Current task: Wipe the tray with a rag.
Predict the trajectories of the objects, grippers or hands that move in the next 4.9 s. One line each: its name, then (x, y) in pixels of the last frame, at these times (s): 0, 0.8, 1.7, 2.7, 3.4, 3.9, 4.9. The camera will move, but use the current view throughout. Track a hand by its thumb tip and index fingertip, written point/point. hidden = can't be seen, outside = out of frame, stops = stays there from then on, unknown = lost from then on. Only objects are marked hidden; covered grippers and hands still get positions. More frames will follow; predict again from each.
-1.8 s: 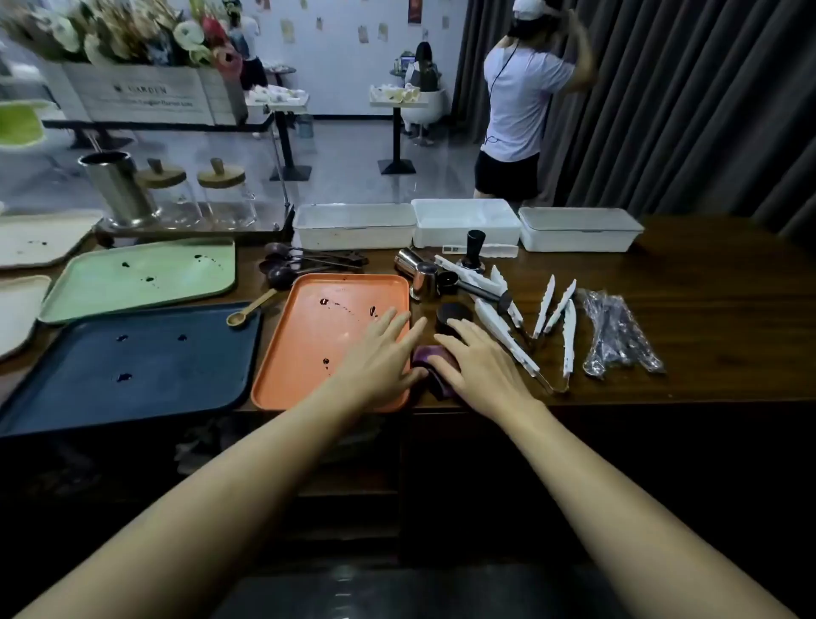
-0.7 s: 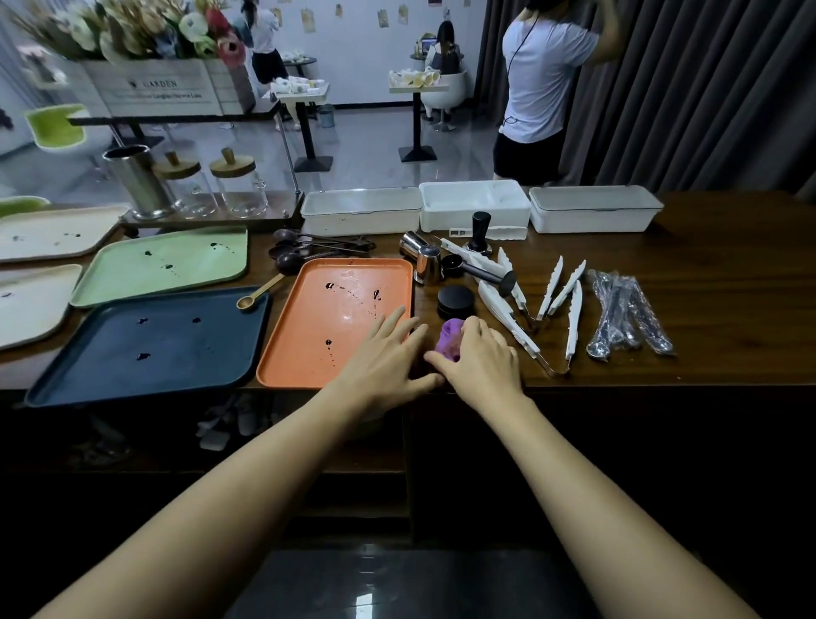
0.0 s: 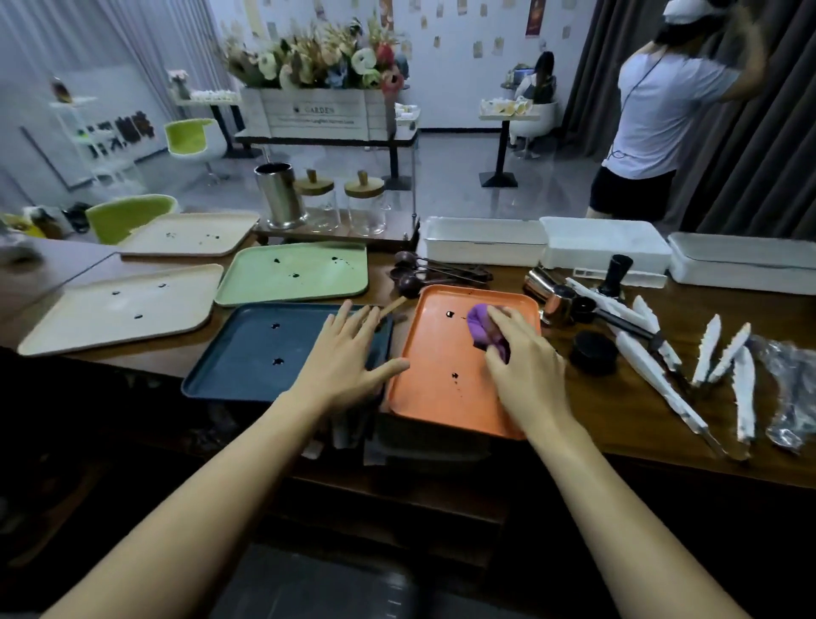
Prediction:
purple rag: (486, 328) (209, 261) (187, 250) (199, 239) (182, 234) (166, 248) (221, 253)
left hand: (406, 358)/(376, 302) (170, 278)/(143, 258) (147, 239)/(139, 234) (156, 247)/(144, 225) (156, 250)/(134, 213) (154, 247)/(136, 215) (151, 247)/(140, 215)
right hand: (493, 346)/(493, 303) (201, 263)/(192, 238) (167, 247)/(166, 239) (179, 235)/(181, 228) (165, 229)/(168, 225) (146, 242)/(144, 234) (198, 251)/(203, 243)

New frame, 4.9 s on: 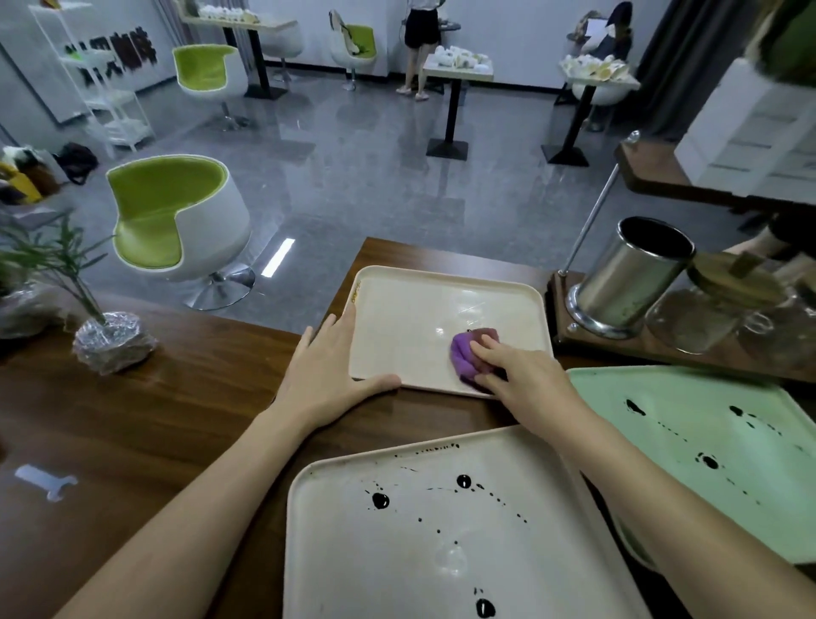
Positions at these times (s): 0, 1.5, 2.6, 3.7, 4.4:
purple rag: (473, 354) (481, 320) (404, 284) (367, 303) (383, 315)
left hand: (401, 370)/(357, 292) (390, 357)/(357, 294) (387, 354)/(348, 293) (394, 355)/(346, 286) (388, 363)/(345, 318)
right hand: (478, 375)/(470, 350) (478, 337)/(480, 320) (404, 294)/(406, 291) (376, 318)/(365, 293) (392, 300)/(396, 300)

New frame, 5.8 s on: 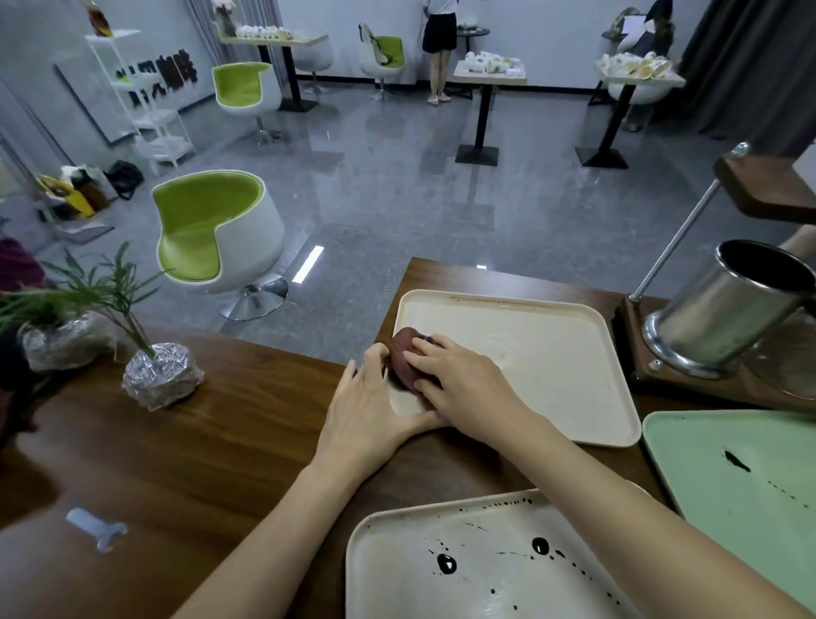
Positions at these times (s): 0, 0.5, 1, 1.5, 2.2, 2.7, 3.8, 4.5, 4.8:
purple rag: (411, 357) (407, 325) (562, 382) (489, 331) (539, 306) (554, 329) (550, 370) (591, 572) (566, 588)
left hand: (454, 409)/(394, 345) (449, 409)/(380, 316) (444, 408)/(405, 338) (446, 410)/(408, 347) (446, 407)/(407, 347) (446, 406)/(406, 347) (446, 408)/(408, 348) (394, 597)/(363, 517) outside/(341, 616)
right hand: (416, 377)/(400, 357) (416, 340)/(407, 327) (566, 396)/(564, 384) (495, 347)/(494, 339) (543, 318)/(546, 316) (556, 338)/(564, 342) (544, 391)/(554, 385) (620, 600)/(588, 567) outside/(573, 586)

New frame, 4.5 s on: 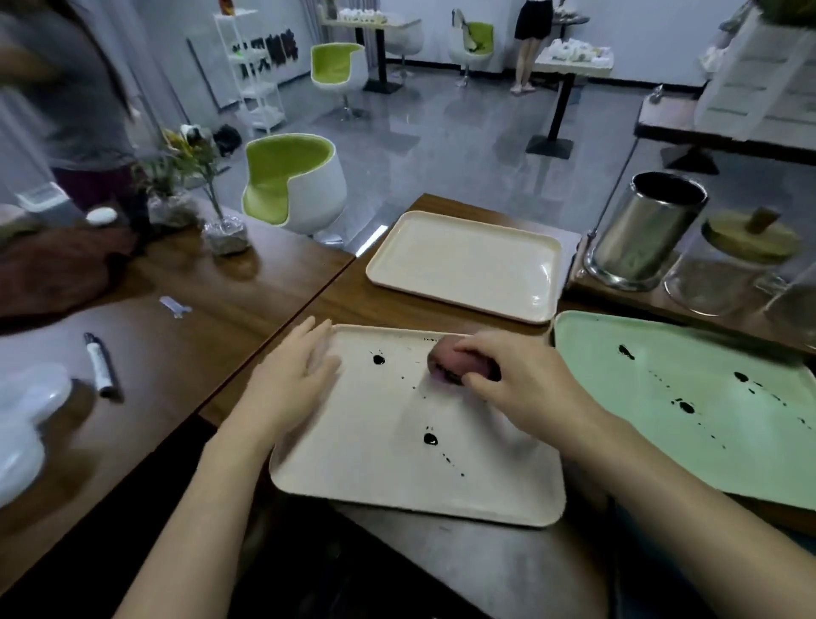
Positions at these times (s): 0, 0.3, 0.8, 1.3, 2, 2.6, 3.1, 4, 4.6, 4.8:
purple rag: (459, 360) (447, 379) (331, 349) (413, 352) (405, 462) (357, 469) (475, 479) (339, 345) (468, 361) (470, 373)
left hand: (333, 355)/(326, 314) (323, 404)/(300, 365) (307, 398)/(302, 363) (278, 414)/(294, 362) (276, 417)/(293, 364) (293, 394)/(302, 364) (292, 393)/(304, 366) (291, 406)/(311, 377) (308, 400)/(316, 368) (382, 390)/(384, 361)
right hand: (473, 377)/(459, 359) (452, 400)/(455, 385) (343, 364)/(347, 352) (427, 364)/(421, 354) (423, 487)/(405, 453) (380, 484)/(357, 454) (493, 512)/(470, 476) (346, 353)/(351, 352) (472, 377)/(472, 363) (488, 358)/(471, 352)

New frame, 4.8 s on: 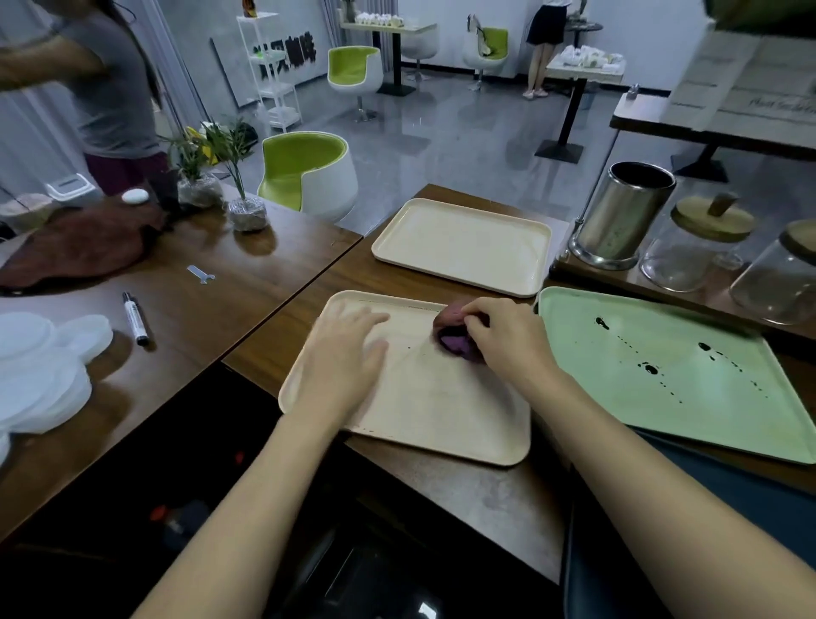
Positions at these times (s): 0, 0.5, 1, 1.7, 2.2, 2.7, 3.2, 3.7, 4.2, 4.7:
purple rag: (459, 329) (438, 344) (443, 349) (434, 358) (439, 353) (446, 358) (450, 357) (435, 308) (424, 351) (371, 326)
left hand: (381, 340)/(384, 317) (413, 326)/(423, 314) (423, 345)/(420, 321) (388, 330)/(407, 330) (404, 356)/(415, 298) (385, 351)/(412, 334) (414, 352)/(427, 319) (401, 306)/(408, 296) (303, 347)/(301, 315) (279, 343)/(282, 313)
right hand: (475, 316)/(460, 312) (465, 318)/(456, 317) (472, 334)/(465, 317) (454, 352)/(460, 338) (479, 313)/(475, 317) (508, 316)/(494, 303) (447, 373)/(458, 349) (465, 323)/(458, 303) (395, 369)/(379, 343) (334, 338)/(326, 312)

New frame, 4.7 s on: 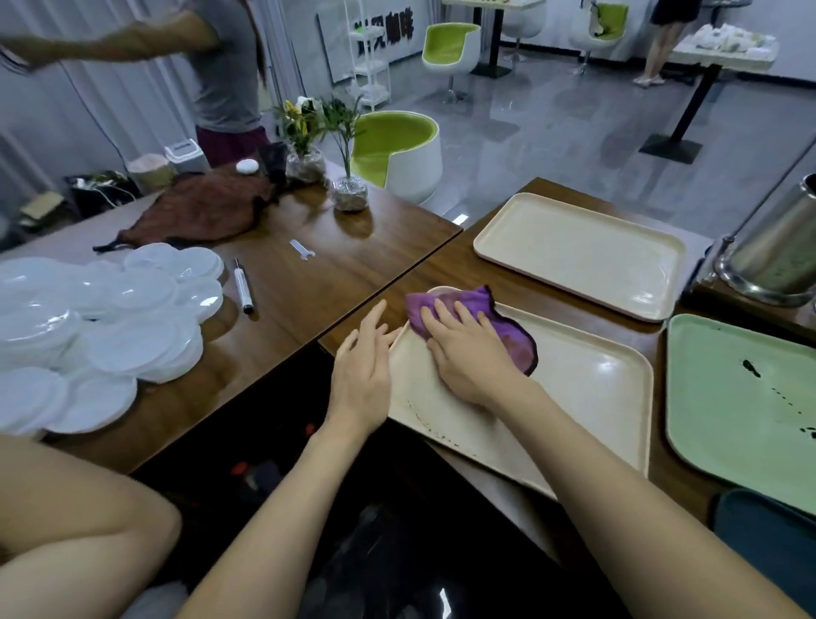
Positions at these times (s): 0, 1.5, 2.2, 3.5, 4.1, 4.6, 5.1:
purple rag: (469, 329) (582, 422) (471, 323) (581, 416) outside (739, 388) outside
left hand: (378, 334)/(383, 302) (402, 343)/(402, 313) (394, 339)/(396, 314) (399, 331)/(395, 292) (720, 433)/(679, 374) (749, 455)/(684, 360) (735, 450)/(679, 363)
right hand: (431, 337)/(423, 306) (528, 433)/(531, 383) (431, 323)/(438, 293) (607, 412)/(580, 386) outside (705, 389)/(704, 346) outside

